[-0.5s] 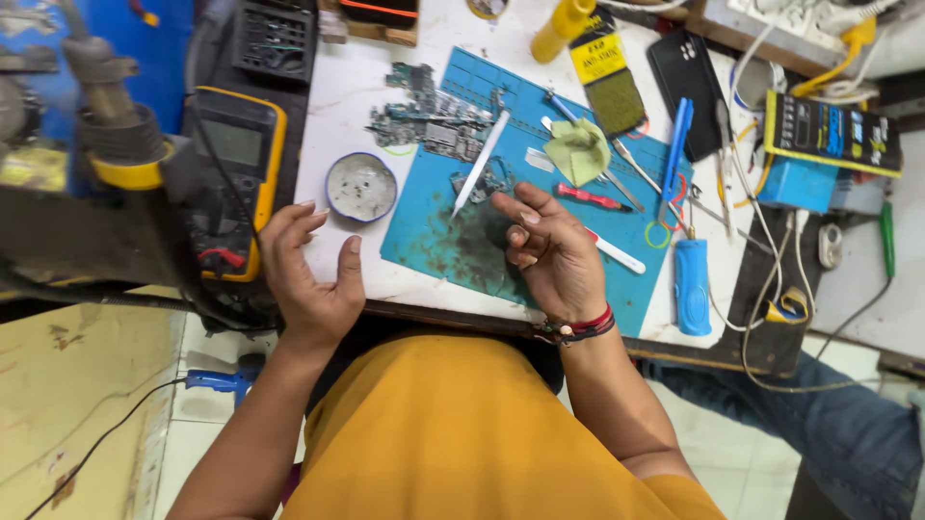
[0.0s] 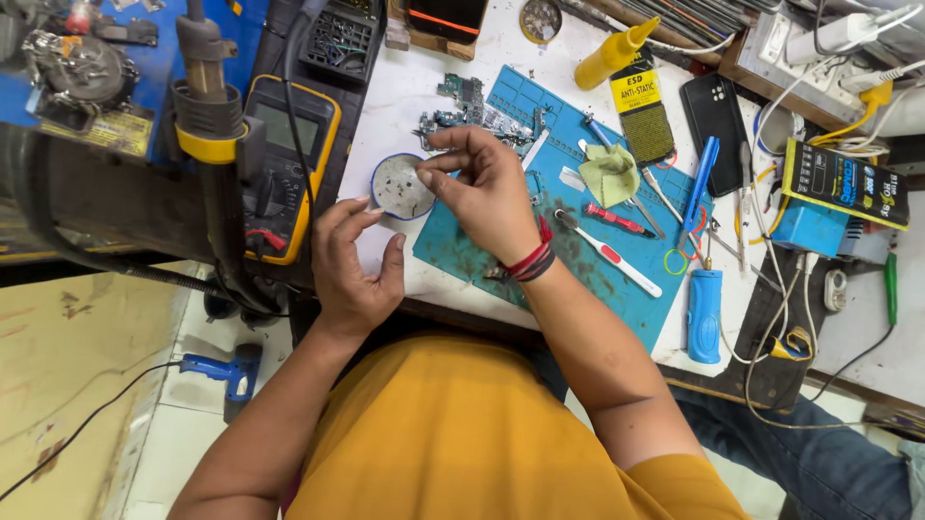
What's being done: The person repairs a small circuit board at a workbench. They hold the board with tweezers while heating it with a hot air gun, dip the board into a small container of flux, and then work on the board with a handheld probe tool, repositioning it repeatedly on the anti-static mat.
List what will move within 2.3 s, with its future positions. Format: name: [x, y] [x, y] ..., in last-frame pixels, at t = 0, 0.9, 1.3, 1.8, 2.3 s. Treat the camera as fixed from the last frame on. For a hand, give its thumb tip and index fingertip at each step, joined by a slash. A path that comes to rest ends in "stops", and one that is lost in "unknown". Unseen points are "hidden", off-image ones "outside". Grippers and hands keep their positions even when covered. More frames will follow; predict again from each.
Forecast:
small round blue-rimmed container: [403, 186] [403, 168] stops
left hand: [400, 237]/[372, 212] [411, 237]/[381, 203] [409, 291]/[372, 258] unknown
right hand: [423, 175]/[431, 144] [543, 257]/[548, 257] unknown

